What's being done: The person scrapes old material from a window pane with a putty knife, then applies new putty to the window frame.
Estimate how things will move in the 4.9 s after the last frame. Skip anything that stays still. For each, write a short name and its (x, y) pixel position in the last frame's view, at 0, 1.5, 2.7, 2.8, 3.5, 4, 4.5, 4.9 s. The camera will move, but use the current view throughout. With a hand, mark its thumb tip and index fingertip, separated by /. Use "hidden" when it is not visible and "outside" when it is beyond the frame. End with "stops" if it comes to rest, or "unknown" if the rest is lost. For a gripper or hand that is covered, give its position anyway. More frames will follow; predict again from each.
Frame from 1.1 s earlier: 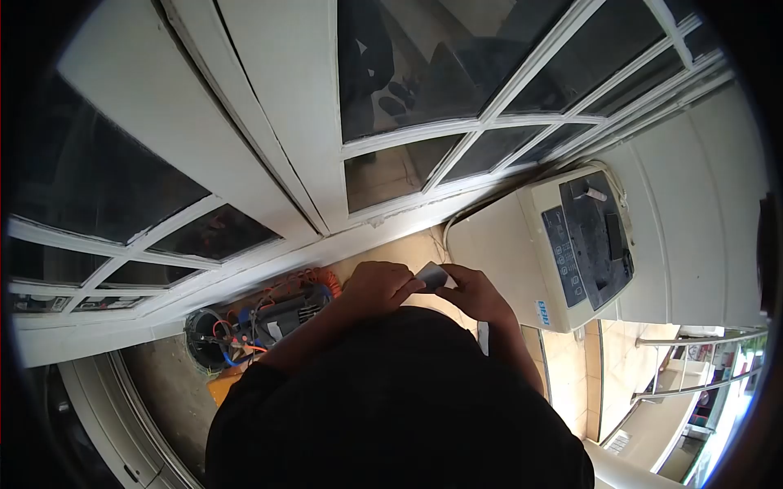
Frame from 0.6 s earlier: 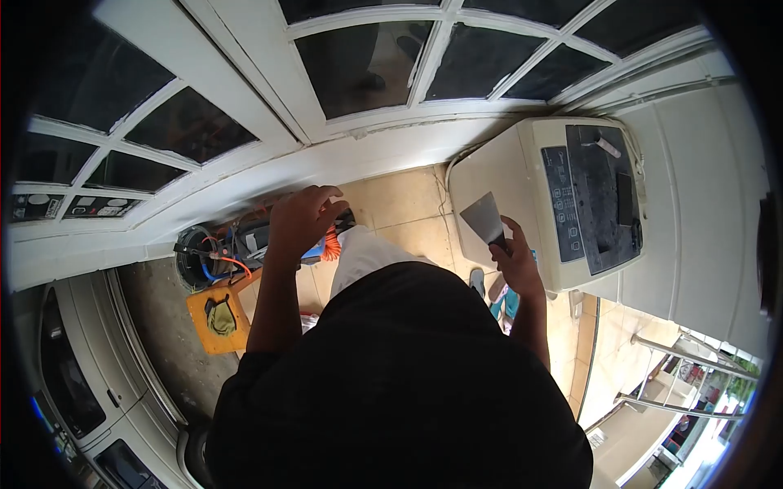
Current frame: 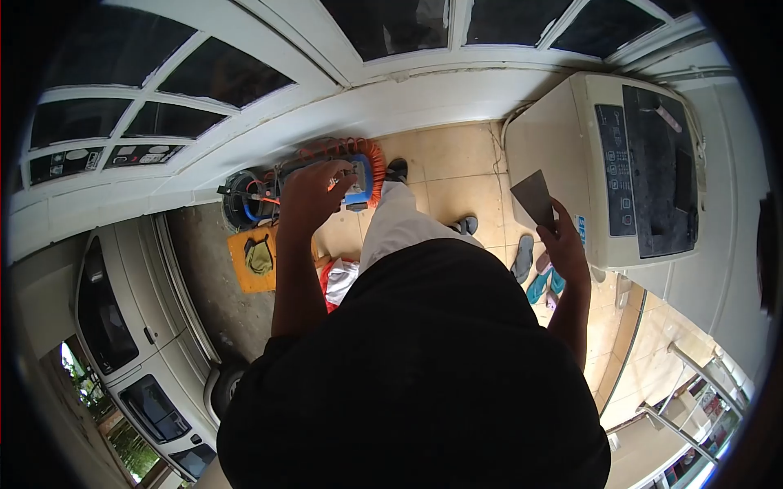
metal putty knife with dark handle: (536, 202) (438, 57) (434, 49) stops
left hand: (354, 178)/(347, 168) (398, 100)/(428, 85) (399, 78)/(424, 72) (398, 78)/(423, 72) (391, 75)/(421, 70) stops
right hand: (540, 229)/(552, 198) (438, 70)/(435, 78) (436, 61)/(434, 63) (435, 60)/(433, 62) (440, 64)/(438, 67) stops

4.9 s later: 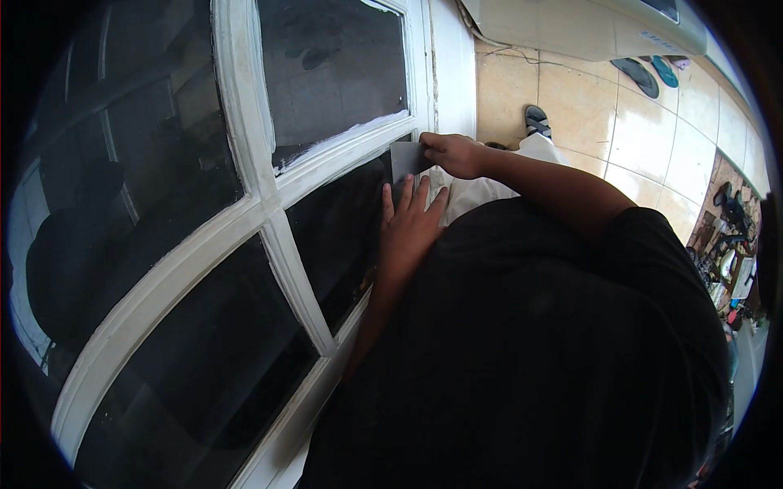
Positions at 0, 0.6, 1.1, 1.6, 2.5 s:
left hand: (445, 226)/(443, 190) (445, 224)/(443, 190) (444, 223)/(441, 191) (443, 220)/(446, 198) (446, 215)/(441, 211)

